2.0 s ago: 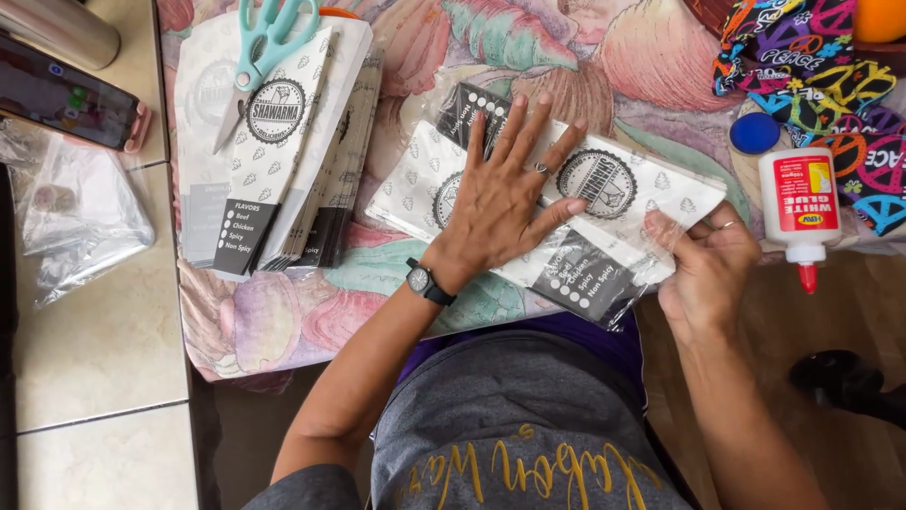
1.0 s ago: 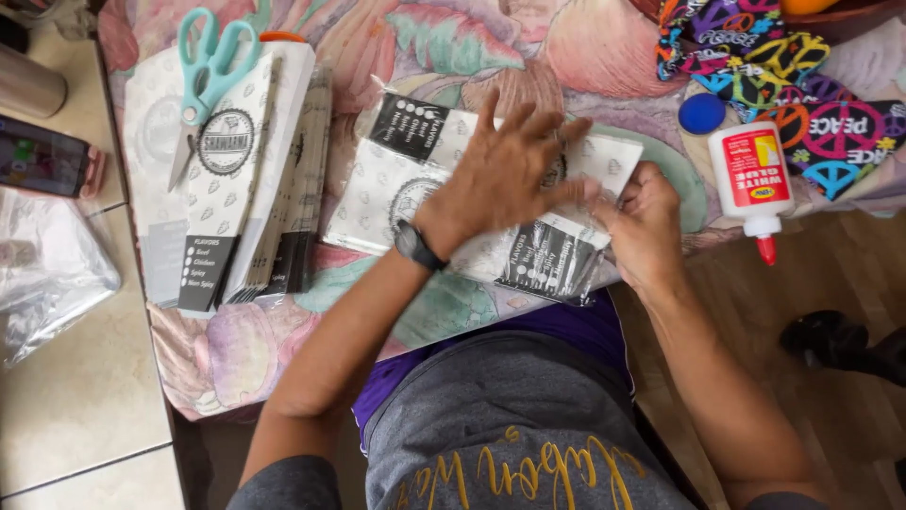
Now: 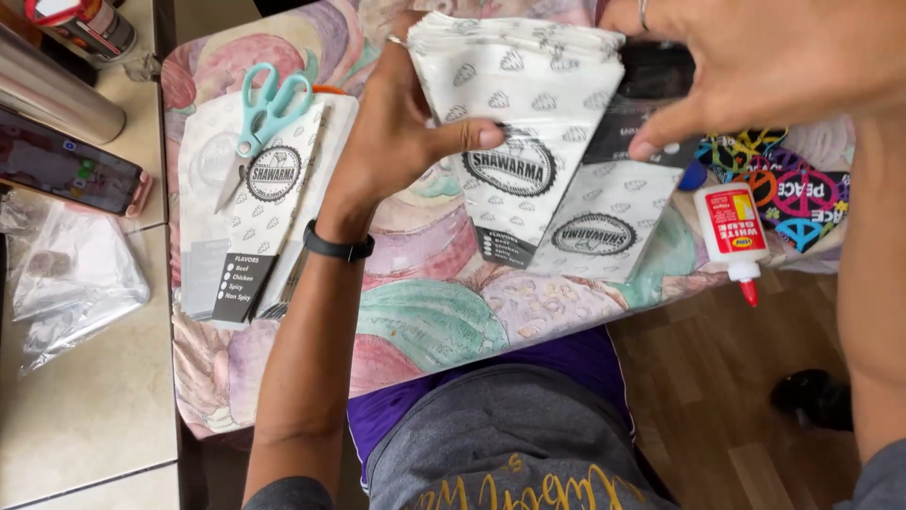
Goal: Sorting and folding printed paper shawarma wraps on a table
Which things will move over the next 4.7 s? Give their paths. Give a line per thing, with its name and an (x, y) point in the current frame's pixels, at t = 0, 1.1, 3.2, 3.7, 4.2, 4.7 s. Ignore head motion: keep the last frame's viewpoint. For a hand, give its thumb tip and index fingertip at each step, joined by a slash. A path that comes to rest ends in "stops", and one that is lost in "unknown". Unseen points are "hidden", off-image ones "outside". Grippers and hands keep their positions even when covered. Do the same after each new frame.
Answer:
plastic-wrapped pack of shawarma wraps: (552, 156) (558, 101) (533, 168) (463, 139) (566, 266) (420, 324)
left hand: (511, 132)/(463, 25) (423, 19)/(382, 15) unknown
right hand: (645, 165)/(614, 64) (627, 179)/(650, 125) (588, 101)/(648, 32) (603, 177)/(624, 146) (635, 191)/(578, 198) (487, 263)/(461, 232)

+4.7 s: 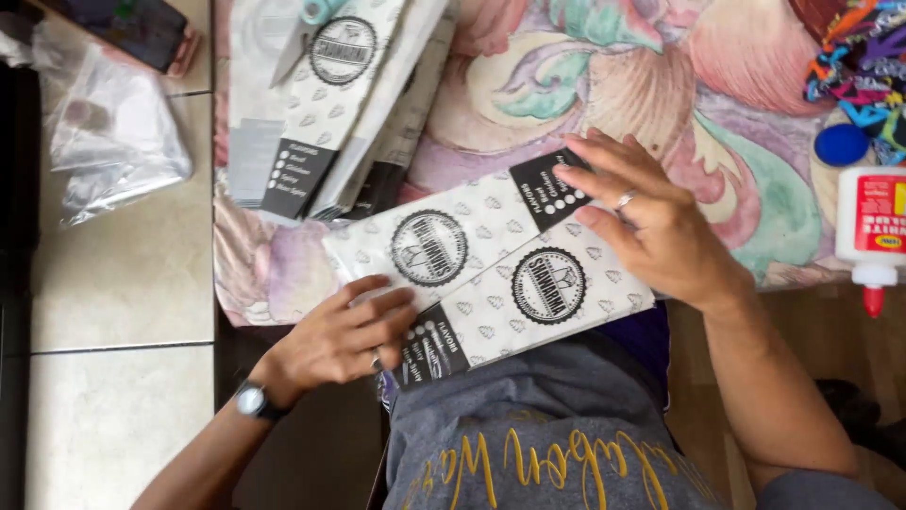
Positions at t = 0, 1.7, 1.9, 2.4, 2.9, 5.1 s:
plastic-wrapped pack of shawarma wraps: (491, 266) (337, 223) (137, 316) (110, 340) (196, 431) (196, 431)
stack of unfolded shawarma wrap sheets: (258, 78) (258, 78) (258, 78) (258, 78) (207, 100) (332, 197)
single folded shawarma wrap: (333, 82) (333, 82) (333, 82) (333, 82) (327, 86) (428, 229)
teal-handled scissors: (314, 14) (314, 14) (314, 14) (314, 14) (314, 14) (454, 145)
left hand: (407, 350)/(401, 351) (267, 427)/(243, 370) (112, 458)/(91, 449) (30, 439)/(12, 441) (238, 226)/(288, 216) (211, 448)/(222, 405)

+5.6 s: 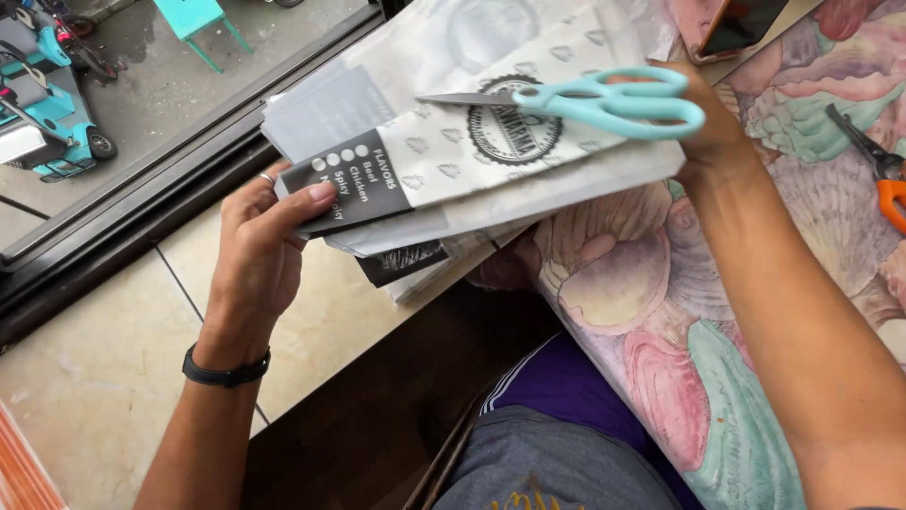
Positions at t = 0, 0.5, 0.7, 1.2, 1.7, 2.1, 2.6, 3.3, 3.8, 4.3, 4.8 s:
second plastic-wrapped pack of shawarma wraps: (432, 249) (459, 233) (481, 234) stops
stack of unfolded shawarma wrap sheets: (425, 71) (440, 85) (446, 83) (447, 90) (447, 88) (456, 88) (455, 92) (459, 91) (450, 84) (502, 62) (899, 283)
single folded shawarma wrap: (481, 137) (474, 138) (479, 136) (477, 140) (475, 136) (475, 138) (478, 138) (478, 137) (471, 130) (467, 122) (788, 354)
teal-handled scissors: (566, 102) (535, 107) (540, 108) (555, 119) (676, 148) (699, 166) stops
left hand: (330, 191)/(321, 184) (352, 193)/(349, 200) (353, 192)/(345, 184) (359, 179)/(314, 156) (355, 173)/(311, 159) (357, 174)/(317, 167) (354, 179)/(326, 166) (355, 182)/(327, 168) (347, 176)/(293, 160) (393, 226)/(437, 172) (619, 319)/(616, 251)
right hand: (630, 86)/(604, 84) (595, 68)/(596, 67) (660, 35)/(626, 66) (565, 148)/(567, 91) (717, 137)/(704, 115) (592, 121)/(635, 101) (585, 74)/(664, 104) (577, 71)/(646, 78) (569, 82)/(570, 74) (583, 76)/(610, 37) outside

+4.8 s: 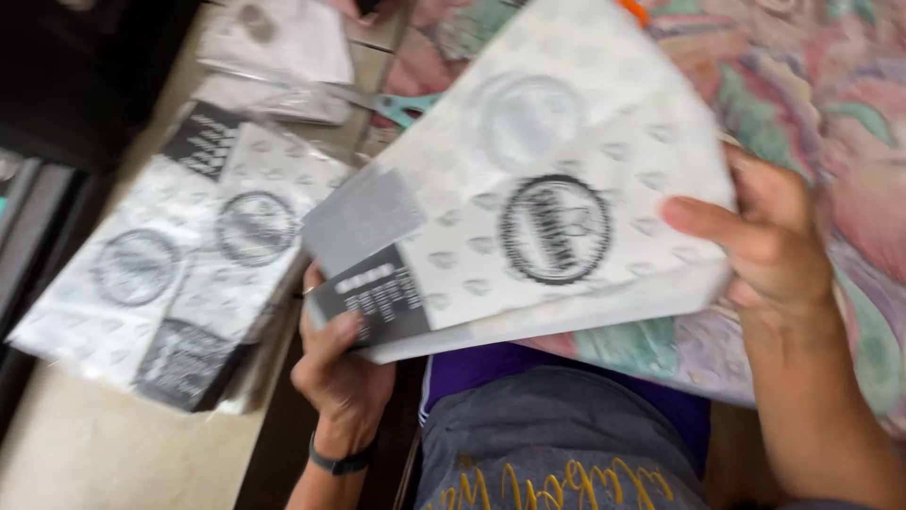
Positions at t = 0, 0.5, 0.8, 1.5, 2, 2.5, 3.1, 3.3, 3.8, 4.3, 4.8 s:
stack of unfolded shawarma wrap sheets: (495, 163) (734, 254) (744, 250) (789, 255) (778, 272) (778, 272) (747, 270) (736, 272) (725, 256) (746, 259) (721, 270)
single folded shawarma wrap: (524, 244) (685, 312) (674, 305) (694, 301) (699, 321) (597, 146) (520, 154) stops
left hand: (354, 323)/(341, 256) (597, 300)/(585, 245) (585, 283)/(563, 226) (642, 346)/(663, 256) (662, 336)/(648, 322) (527, 189)/(513, 187) (626, 313)/(615, 239) (606, 337)/(592, 231) (599, 331)/(583, 228) (606, 330)/(587, 227) (608, 325)/(582, 230)
right hand: (670, 212)/(664, 162) (804, 348)/(808, 308) (791, 340)/(805, 303) (729, 398)/(772, 313) (775, 372)/(769, 349) (851, 357)/outside (712, 372)/(740, 332) (744, 402)/(810, 319) (761, 389)/(827, 331) (779, 380)/(889, 301) (631, 240)/(655, 184)

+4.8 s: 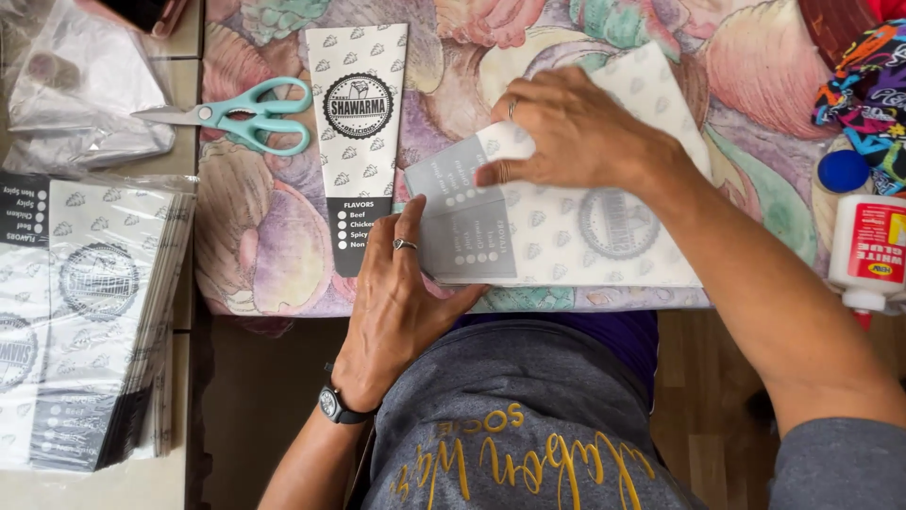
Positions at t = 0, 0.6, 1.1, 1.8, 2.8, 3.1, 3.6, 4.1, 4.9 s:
stack of unfolded shawarma wrap sheets: (566, 198) (575, 181) (581, 184) (575, 185) (580, 182) (583, 183) (561, 196) (559, 199) (573, 189)
left hand: (484, 284)/(413, 197) (471, 293)/(415, 199) (475, 298)/(426, 213) (471, 286)/(442, 239) (501, 282)/(495, 275) (502, 279)/(496, 273) (502, 280)/(485, 308) (502, 277)/(483, 294) (484, 263)/(473, 295)
right hand: (479, 191)/(509, 120) (690, 322)/(720, 191) (687, 298)/(717, 241) (681, 281)/(724, 268) (627, 272)/(633, 277) (594, 282)/(606, 272) (578, 275)/(583, 277) (584, 279)/(587, 272) (564, 276)/(570, 263)

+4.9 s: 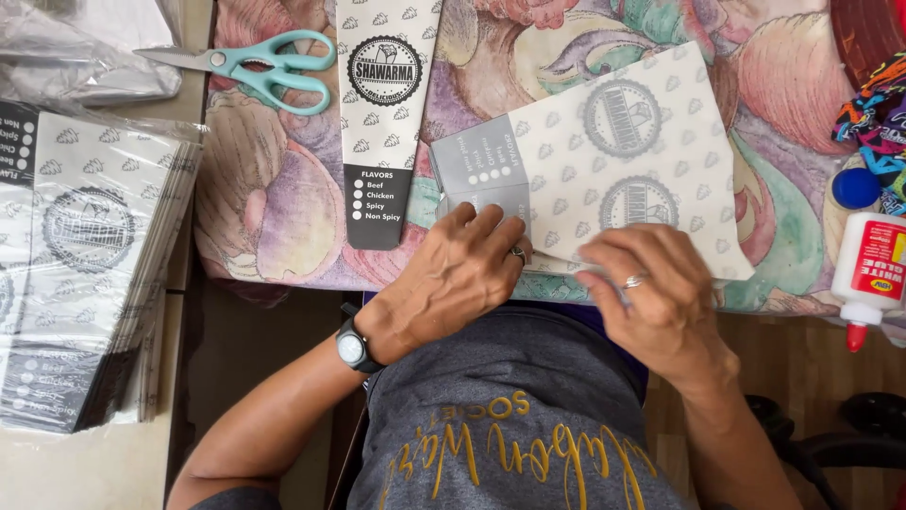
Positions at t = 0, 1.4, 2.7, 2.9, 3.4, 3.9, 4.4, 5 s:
left hand: (499, 243)/(486, 275) (478, 253)/(464, 249) (477, 239)/(462, 245) (466, 235)/(446, 229) (495, 287)/(525, 244) (523, 309)/(564, 253) (509, 284)/(591, 251) (503, 270)/(614, 253)
right hand: (579, 262)/(587, 249) (550, 250)/(556, 258) (554, 247)/(550, 246) (555, 248)/(553, 246) (597, 244)/(610, 250) (594, 249)/(611, 250) (638, 255)/(651, 257) (652, 261)/(669, 259)

